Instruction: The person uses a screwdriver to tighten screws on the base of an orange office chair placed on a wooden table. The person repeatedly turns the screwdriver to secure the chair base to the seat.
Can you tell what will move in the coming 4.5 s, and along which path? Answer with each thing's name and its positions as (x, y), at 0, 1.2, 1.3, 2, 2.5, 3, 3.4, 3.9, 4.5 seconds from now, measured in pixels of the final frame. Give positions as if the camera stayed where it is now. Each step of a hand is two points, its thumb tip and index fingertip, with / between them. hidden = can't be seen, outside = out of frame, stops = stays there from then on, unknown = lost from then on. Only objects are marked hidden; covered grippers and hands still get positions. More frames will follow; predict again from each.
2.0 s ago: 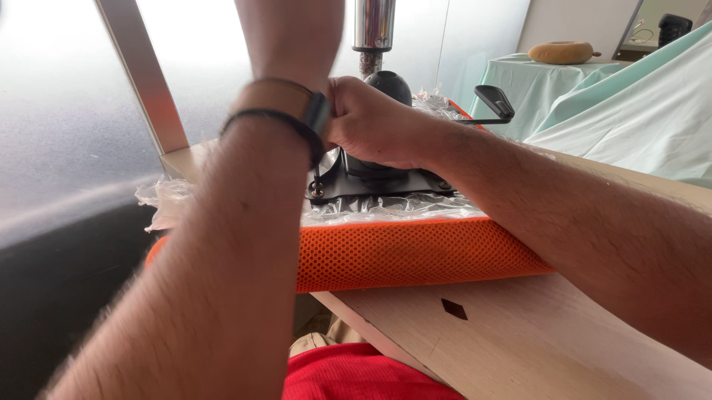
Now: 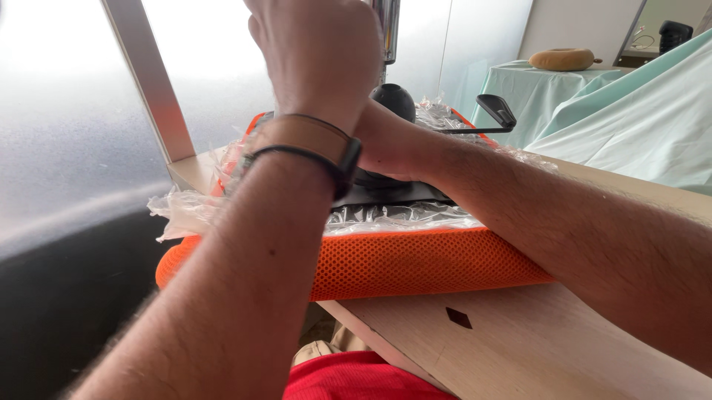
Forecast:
left hand: outside outside/(312, 14) outside/(319, 17) outside/(312, 8) outside outside outside outside outside/(339, 6)
right hand: (306, 136)/(294, 127) (308, 121)/(293, 134) (314, 129)/(293, 132) (302, 114)/(291, 130) (304, 110)/(295, 130) (302, 119)/(291, 131) (304, 127)/(293, 127) (303, 141)/(289, 124) (297, 133)/(287, 112)

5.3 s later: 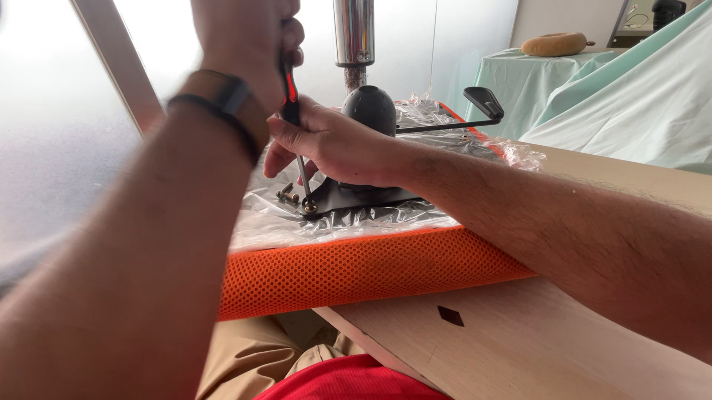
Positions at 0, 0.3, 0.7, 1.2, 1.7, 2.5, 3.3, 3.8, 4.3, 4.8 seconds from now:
red and black screwdriver: (290, 100) (296, 136) (290, 93) (293, 101) (298, 120) (287, 100) hidden hidden (286, 101) (285, 110)
right hand: (281, 129)/(271, 127) (277, 142)/(270, 130) (281, 125)/(276, 129) (281, 136)/(273, 128) (281, 141)/(278, 132) (278, 138)/(276, 139) (287, 149)/(274, 134) (283, 147)/(273, 135) (276, 131)/(275, 136) (269, 132)/(274, 143)

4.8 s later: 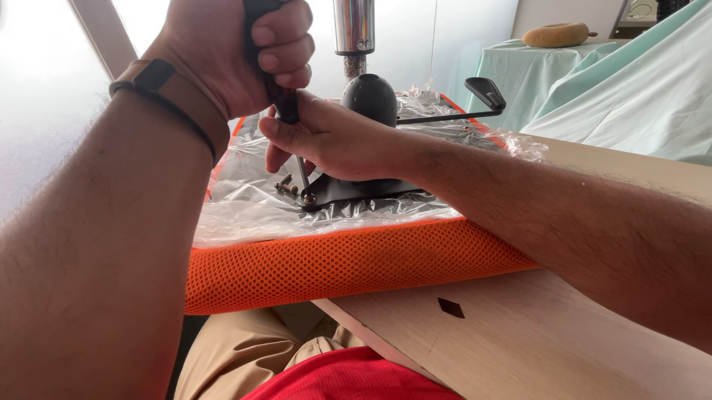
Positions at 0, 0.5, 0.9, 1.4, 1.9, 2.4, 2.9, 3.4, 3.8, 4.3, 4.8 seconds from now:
red and black screwdriver: (284, 96) (302, 132) (285, 86) (290, 83) (293, 92) (295, 100) (293, 84) (297, 131) (288, 96) (300, 100) hidden
left hand: outside/(253, 15) outside/(288, 8) outside outside outside outside outside outside outside outside outside
right hand: (267, 119)/(272, 130) (285, 131)/(272, 122) (280, 119)/(272, 117) (276, 117)/(272, 108) (298, 141)/(293, 148) (288, 123)/(282, 136) (280, 124)/(276, 130) (286, 137)/(276, 133) (279, 133)/(273, 136) (277, 143)/(269, 144) (261, 153)/(267, 147)

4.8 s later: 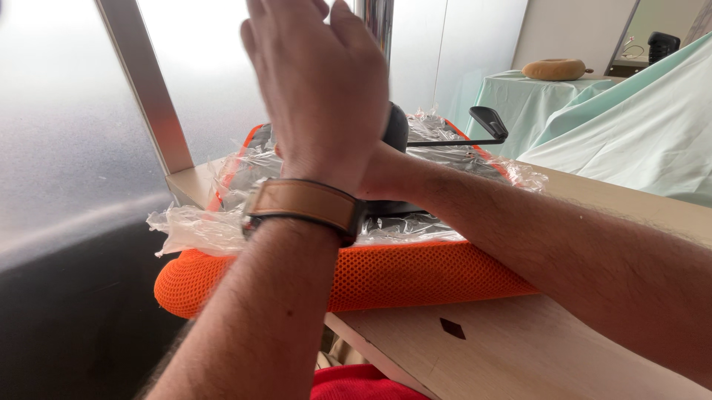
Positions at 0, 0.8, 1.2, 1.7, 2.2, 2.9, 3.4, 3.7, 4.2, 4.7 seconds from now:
red and black screwdriver: hidden hidden (313, 112) hidden hidden hidden (310, 63) (311, 118) hidden hidden
right hand: (283, 170)/(287, 164) (296, 175)/(280, 149) (305, 150)/(291, 130) (303, 170)/(294, 150) (304, 178)/(298, 163) (300, 154)/(285, 134) (310, 143)/(298, 148) (308, 138)/(292, 132) (297, 164)/(292, 152) (296, 169)/(284, 150)

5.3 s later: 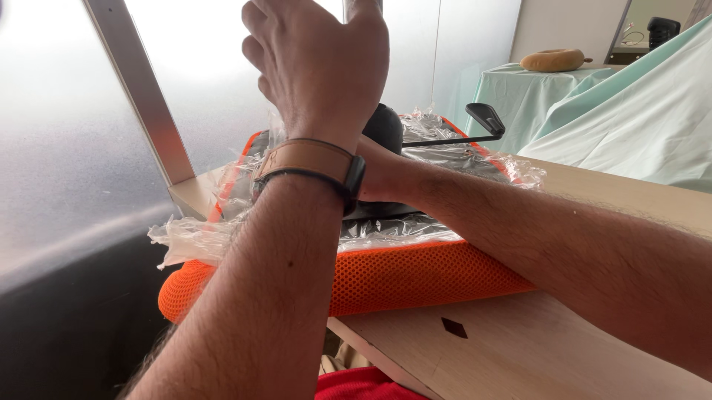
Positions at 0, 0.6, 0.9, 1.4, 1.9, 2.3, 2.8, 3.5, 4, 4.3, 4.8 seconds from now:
red and black screwdriver: hidden hidden hidden (296, 112) (323, 96) (357, 109) (414, 115) (413, 116) (431, 134) (410, 144) (380, 157)
metal screw: hidden hidden hidden (312, 224) (317, 220) (324, 216) stops
left hand: (351, 3)/outside (354, 31)/(281, 7) outside/(283, 18) outside/(310, 39) (347, 47)/(326, 27) (355, 9)/(366, 35) (409, 45)/(402, 35) (411, 57)/(401, 40) (448, 137)/(439, 96) (484, 195)/(499, 152) (390, 158)/(384, 124)
right hand: (298, 183)/(287, 163) (293, 167)/(287, 166) (297, 161)/(285, 154) (301, 161)/(286, 160) (316, 161)/(301, 152) (358, 137)/(334, 128) (431, 163)/(411, 152) (435, 156)/(413, 137) (470, 138)/(482, 113) (480, 167)/(489, 150) (475, 171)/(500, 170)

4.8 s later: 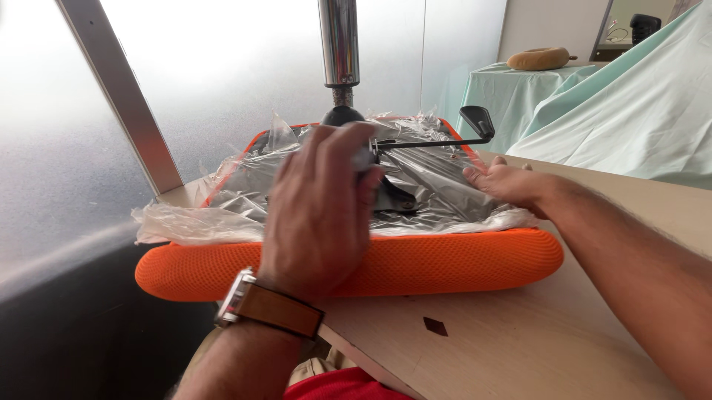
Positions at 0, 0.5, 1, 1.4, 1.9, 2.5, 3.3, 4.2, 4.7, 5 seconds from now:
red and black screwdriver: (363, 161) (285, 128) (307, 136) (294, 137) (201, 120) (307, 107) (346, 102) (353, 96) (363, 94) (361, 96)
left hand: (373, 162)/(365, 129) (300, 126)/(273, 94) (324, 134)/(304, 101) (306, 136)/(289, 107) (207, 109)/(167, 82) (299, 29)/(282, 25) (321, 46)/(314, 33) (355, 51)/(347, 31) (381, 66)/(355, 28) (375, 65)/(354, 35)
right hand: (464, 171)/(489, 170) (503, 109)/(506, 124) (491, 126)/(484, 132) (498, 123)/(490, 134) (497, 95)/(494, 110) (369, 187)/(359, 176) (368, 210)/(363, 203) (367, 209)/(362, 202) (369, 213)/(363, 206) (370, 215)/(368, 204)

